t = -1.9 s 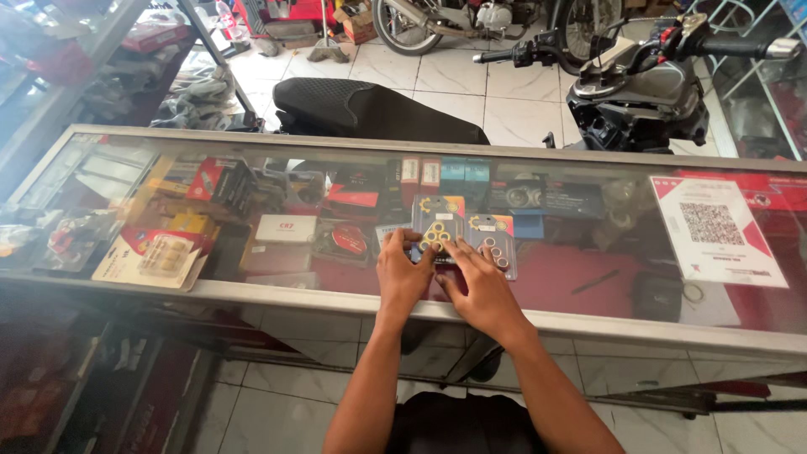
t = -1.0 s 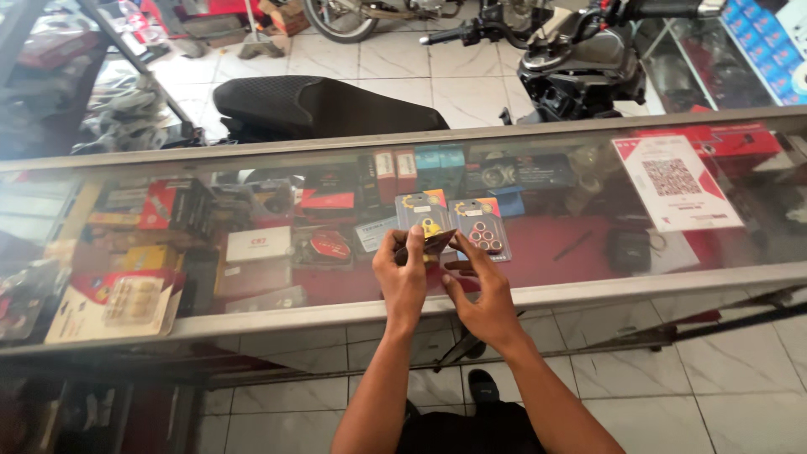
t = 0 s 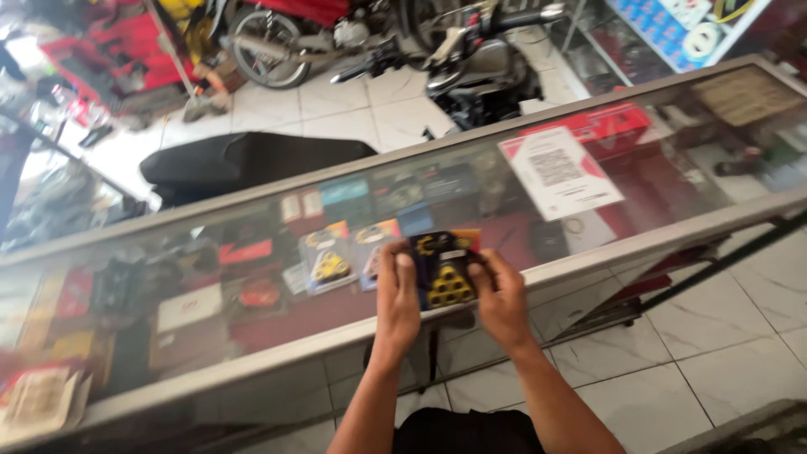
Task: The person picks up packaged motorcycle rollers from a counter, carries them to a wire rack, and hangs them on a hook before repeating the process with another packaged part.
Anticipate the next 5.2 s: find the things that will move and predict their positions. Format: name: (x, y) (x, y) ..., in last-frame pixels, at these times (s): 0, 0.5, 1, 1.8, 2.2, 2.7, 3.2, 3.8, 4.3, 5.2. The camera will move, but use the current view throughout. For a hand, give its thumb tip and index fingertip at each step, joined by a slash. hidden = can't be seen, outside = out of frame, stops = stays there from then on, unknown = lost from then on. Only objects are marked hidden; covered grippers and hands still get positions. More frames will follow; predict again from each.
dark blister pack of yellow rollers in a neat triangle: (445, 269) (662, 268) outside outside outside outside outside outside outside outside
left hand: (405, 250)/(412, 243) (630, 264)/(626, 261) outside outside outside outside outside outside outside outside
right hand: (469, 261)/(467, 264) (710, 274)/(682, 255) outside outside outside outside outside outside outside outside

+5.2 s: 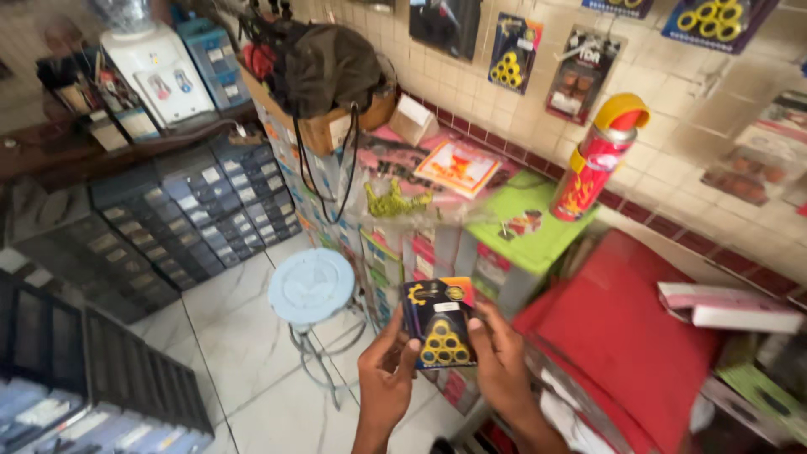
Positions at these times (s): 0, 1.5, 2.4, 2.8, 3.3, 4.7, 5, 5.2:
dark blister pack of yellow rollers in a neat triangle: (441, 323) (465, 46) outside outside outside outside outside outside
left hand: (419, 340)/(403, 306) (483, 88)/(499, 76) outside outside outside outside outside outside
right hand: (473, 320)/(464, 302) (562, 111)/(575, 97) outside outside outside outside outside outside

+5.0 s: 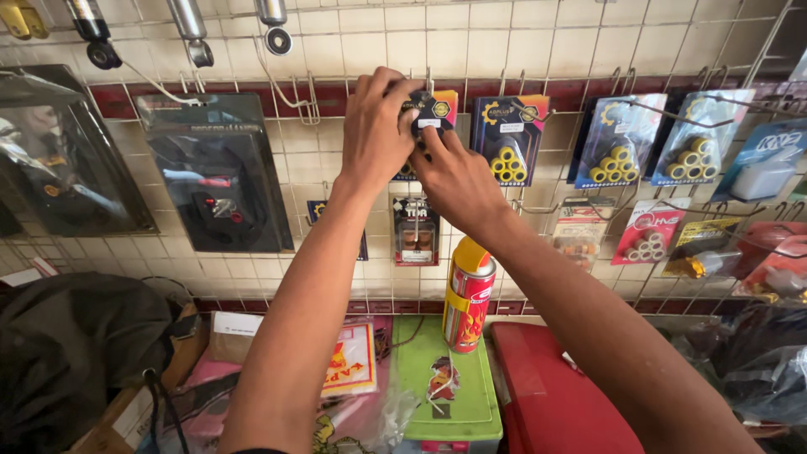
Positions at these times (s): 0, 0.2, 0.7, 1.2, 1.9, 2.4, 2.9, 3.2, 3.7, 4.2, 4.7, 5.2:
dark blister pack of yellow rollers in a neat triangle: (427, 132) (424, 133) (412, 136) (313, 226) (313, 226) (313, 226) hidden hidden hidden hidden hidden hidden
left hand: (409, 115)/(417, 85) (403, 122)/(407, 83) (388, 140)/(380, 88) (366, 199)/(351, 147) (293, 405)/(266, 364) outside outside unknown
right hand: (432, 170)/(418, 152) (431, 170)/(413, 138) (427, 174)/(403, 140) (409, 228)/(394, 186) (338, 421)/(322, 365) outside outside outside unknown

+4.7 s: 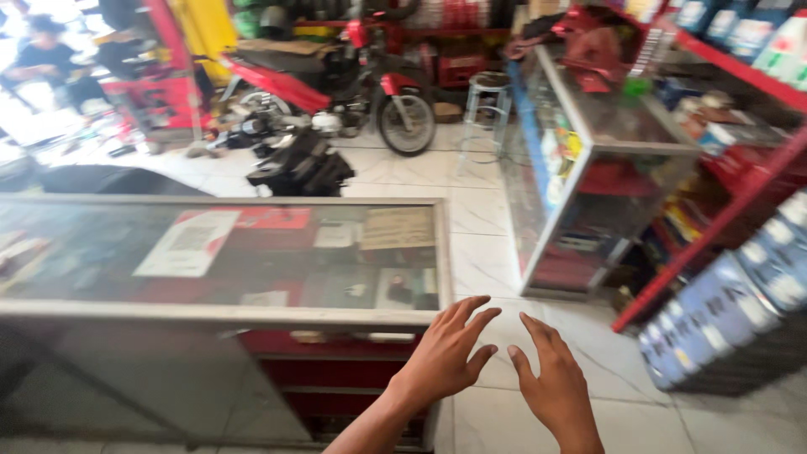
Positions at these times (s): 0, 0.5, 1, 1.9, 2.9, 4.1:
dark blister pack of jumbled yellow rollers: hidden outside outside outside outside (1, 229)
left hand: (492, 349)/(495, 311) (344, 335)/(346, 301) (186, 334)/(184, 301) outside outside outside
right hand: (512, 348)/(525, 314) (370, 342)/(376, 305) (209, 335)/(208, 299) outside outside outside

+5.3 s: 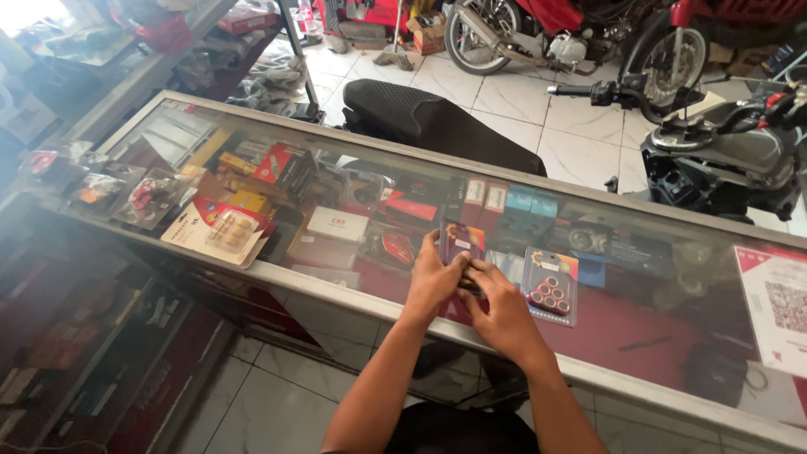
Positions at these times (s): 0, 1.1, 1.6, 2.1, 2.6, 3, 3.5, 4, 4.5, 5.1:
dark blister pack of jumbled yellow rollers: (462, 252) (466, 258) (484, 282) (621, 360) outside outside outside outside outside outside
left hand: (461, 257)/(437, 234) (462, 238)/(456, 242) (476, 274)/(476, 259) (617, 371)/(624, 367) outside/(789, 444) outside outside outside outside unknown
right hand: (462, 294)/(465, 268) (481, 266)/(483, 255) (509, 296)/(511, 282) (675, 402)/(683, 371) outside outside outside outside outside unknown

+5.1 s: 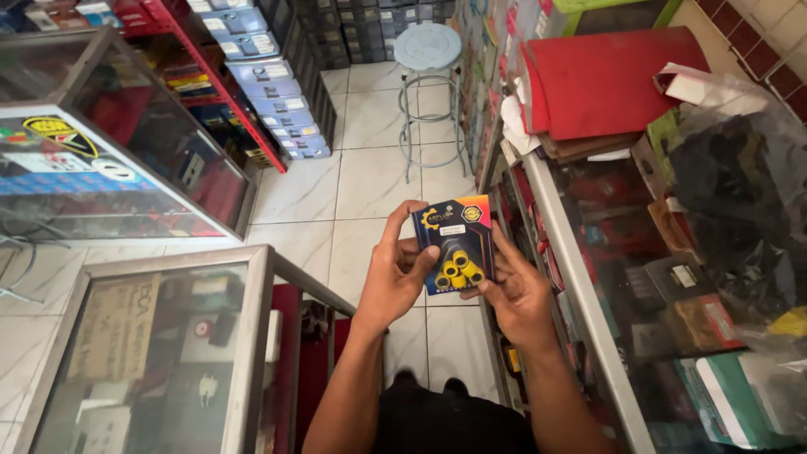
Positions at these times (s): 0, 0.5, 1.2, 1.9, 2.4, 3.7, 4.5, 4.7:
dark blister pack of jumbled yellow rollers: (455, 245) (467, 184) (445, 81) (432, 35) (473, 17) outside outside outside
left hand: (435, 250)/(421, 206) (447, 182)/(441, 139) (425, 72)/(419, 47) (417, 25)/(407, 3) (457, 10)/outside outside outside outside
right hand: (477, 278)/(493, 223) (479, 226)/(509, 170) (460, 117)/(479, 92) (452, 67)/(459, 62) (492, 36)/(494, 30) outside outside outside

